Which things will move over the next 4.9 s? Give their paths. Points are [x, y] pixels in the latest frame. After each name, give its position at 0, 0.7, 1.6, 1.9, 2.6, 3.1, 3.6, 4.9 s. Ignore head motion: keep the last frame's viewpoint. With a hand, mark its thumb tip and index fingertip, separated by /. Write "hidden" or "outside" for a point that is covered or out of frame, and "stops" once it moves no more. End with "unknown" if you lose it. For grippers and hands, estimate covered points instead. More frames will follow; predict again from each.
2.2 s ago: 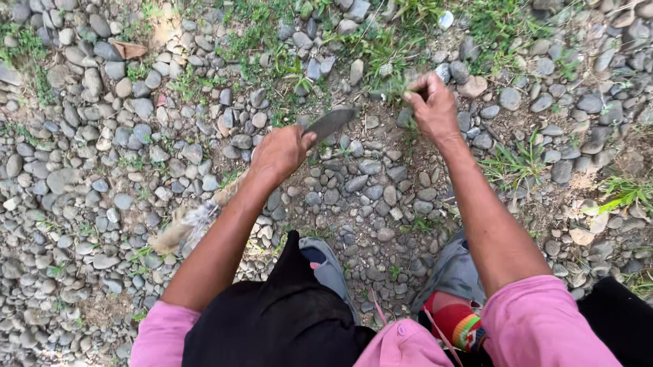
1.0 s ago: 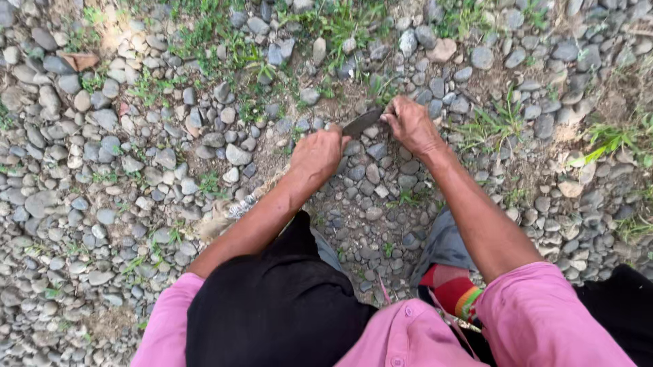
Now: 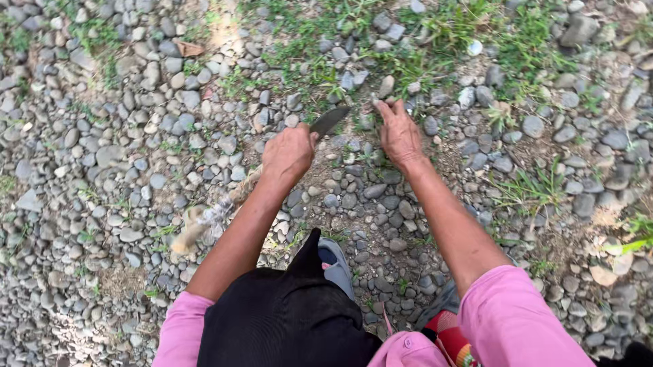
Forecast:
long wooden-handled weeding knife: [263, 171] [244, 206] [305, 179] [277, 187] [286, 186] [285, 170] [288, 173] [324, 145]
leafy green weed clump: [410, 69] [410, 69] [410, 69] [410, 69] [410, 69] [410, 69] [410, 69] [391, 79]
left hand: [317, 135]/[305, 139] [294, 164]/[285, 173] [340, 136]/[337, 138] [321, 146]/[313, 149] [336, 147]/[326, 149] [338, 133]/[331, 135] [343, 147]/[335, 147] [353, 119]/[342, 132]
right hand: [381, 126]/[376, 104] [376, 108]/[364, 97] [376, 120]/[381, 123] [377, 122]/[381, 127] [458, 116]/[457, 124] [489, 55]/[498, 52] [409, 117]/[391, 97] [401, 83]/[403, 80]

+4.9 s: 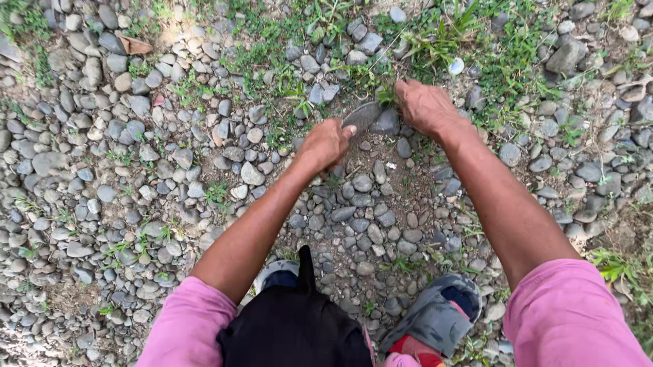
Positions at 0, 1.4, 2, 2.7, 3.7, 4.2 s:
long wooden-handled weeding knife: [321, 153] [295, 156] [320, 151] [330, 146] [242, 103] [284, 140]
leafy green weed clump: [391, 92] [393, 82] [383, 85] [387, 78] [384, 65] [393, 79]
left hand: [353, 129]/[340, 141] [345, 123]/[340, 125] [345, 127]/[345, 132] [351, 120]/[347, 126] [350, 80]/[339, 92] [345, 107]/[341, 106]
right hand: [402, 97]/[405, 95] [390, 110]/[388, 95] [388, 90]/[392, 89] [385, 88]/[391, 83] [385, 82]/[389, 83] [390, 84]/[396, 83]

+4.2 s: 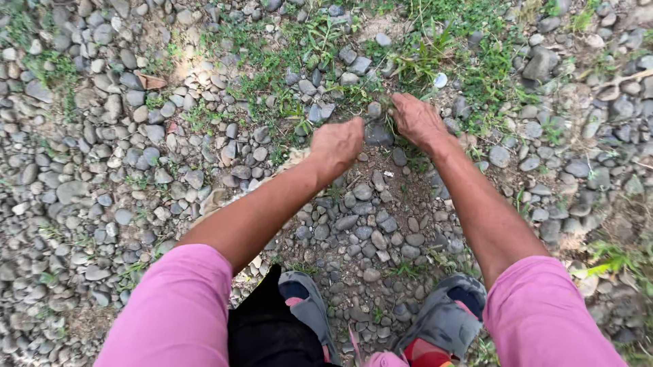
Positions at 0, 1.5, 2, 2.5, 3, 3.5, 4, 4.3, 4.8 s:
long wooden-handled weeding knife: [294, 165] [336, 187] [359, 199] [371, 199] [353, 167] [404, 192] [381, 187] [387, 190] [394, 193]
leafy green weed clump: [393, 104] [370, 113] [373, 100] [385, 87] [552, 61] [590, 66] stops
left hand: [350, 132]/[346, 131] [352, 161]/[347, 155] [367, 149]/[367, 157] [380, 130]/[383, 143] [367, 134]/[362, 139] [443, 148]/[443, 144] [431, 137]/[420, 142] [454, 141]/[439, 145] [468, 153]/[453, 155]
right hand: [391, 109]/[396, 107] [380, 123]/[375, 113] [373, 113]/[384, 112] [386, 107]/[388, 95] [537, 71]/[534, 84] [511, 119]/[509, 94] [489, 141]/[489, 118] [500, 117]/[504, 111] [523, 104]/[524, 95]

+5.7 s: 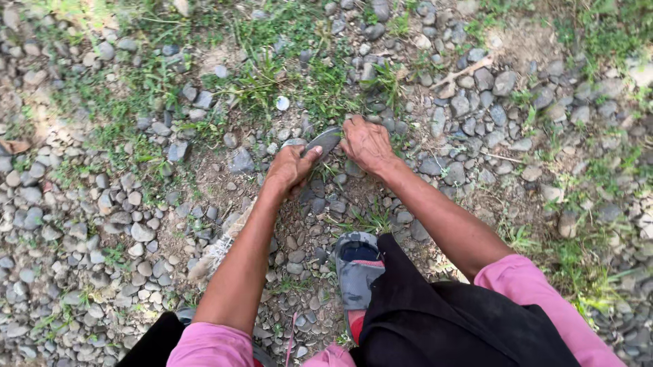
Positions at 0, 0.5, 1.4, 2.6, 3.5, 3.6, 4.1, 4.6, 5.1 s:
long wooden-handled weeding knife: [263, 202] [271, 198] [213, 214] [225, 217] [244, 216] [245, 221] [270, 190] [202, 170] [202, 169]
left hand: [320, 150]/[311, 161] [333, 158]/[315, 163] [280, 161]/[268, 168] [282, 161]/[270, 168] [292, 160]/[280, 168] [293, 160]/[281, 168] [297, 143]/[297, 158] [264, 99]/[256, 119] [281, 128]/[267, 131]
right hand: [344, 143]/[350, 130] [348, 139]/[357, 133] [334, 153]/[329, 134] [327, 145]/[321, 123] [325, 113]/[327, 113] [329, 111]/[331, 109] [330, 105]/[333, 106] [353, 72]/[346, 68] [317, 134]/[310, 114]

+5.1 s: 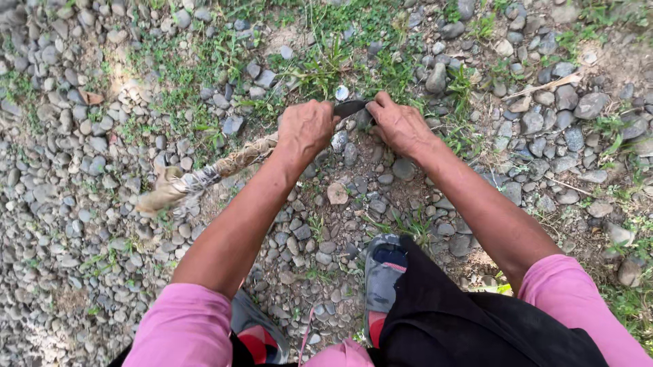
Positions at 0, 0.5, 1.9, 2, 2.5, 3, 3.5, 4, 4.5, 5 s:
long wooden-handled weeding knife: [255, 150] [247, 189] [320, 189] [303, 189] [288, 185] [315, 200] [314, 200] [281, 221] [262, 188] [273, 197]
left hand: [339, 118]/[324, 119] [331, 150]/[319, 155] [358, 143]/[355, 158] [353, 140]/[349, 150] [331, 140]/[324, 145] [346, 161]/[334, 145] [346, 152]/[339, 150] [347, 165]/[340, 168] [341, 144]/[333, 143] [353, 151]/[341, 149]
right hand: [375, 128]/[371, 106] [375, 111]/[375, 108] [369, 114]/[375, 113] [369, 111]/[378, 110] [373, 113]/[371, 101] [373, 115]/[381, 112] [372, 125]/[372, 119] [374, 128]/[372, 121] [379, 123]/[374, 124] [385, 122]/[383, 123]

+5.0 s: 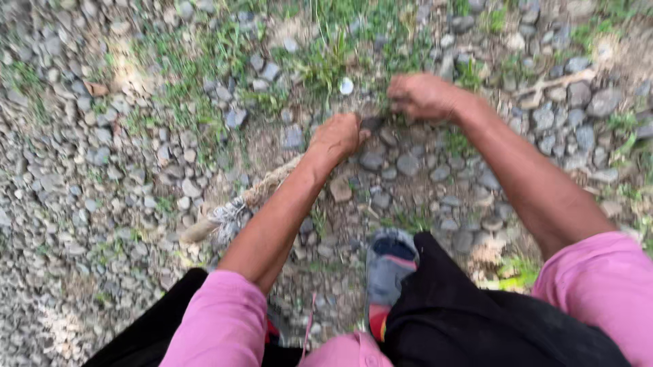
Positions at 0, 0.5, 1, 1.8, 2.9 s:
long wooden-handled weeding knife: [284, 175] [304, 170] [285, 148] [275, 120] [298, 66]
left hand: [366, 134]/[354, 132] [343, 132]/[337, 133] [359, 113]/[353, 108] [345, 70]/[341, 76] [362, 72]/[357, 59]
right hand: [400, 106]/[398, 108] [460, 48]/[464, 53] [424, 106]/[448, 77] [419, 63]/[418, 76] [441, 125]/[443, 129]

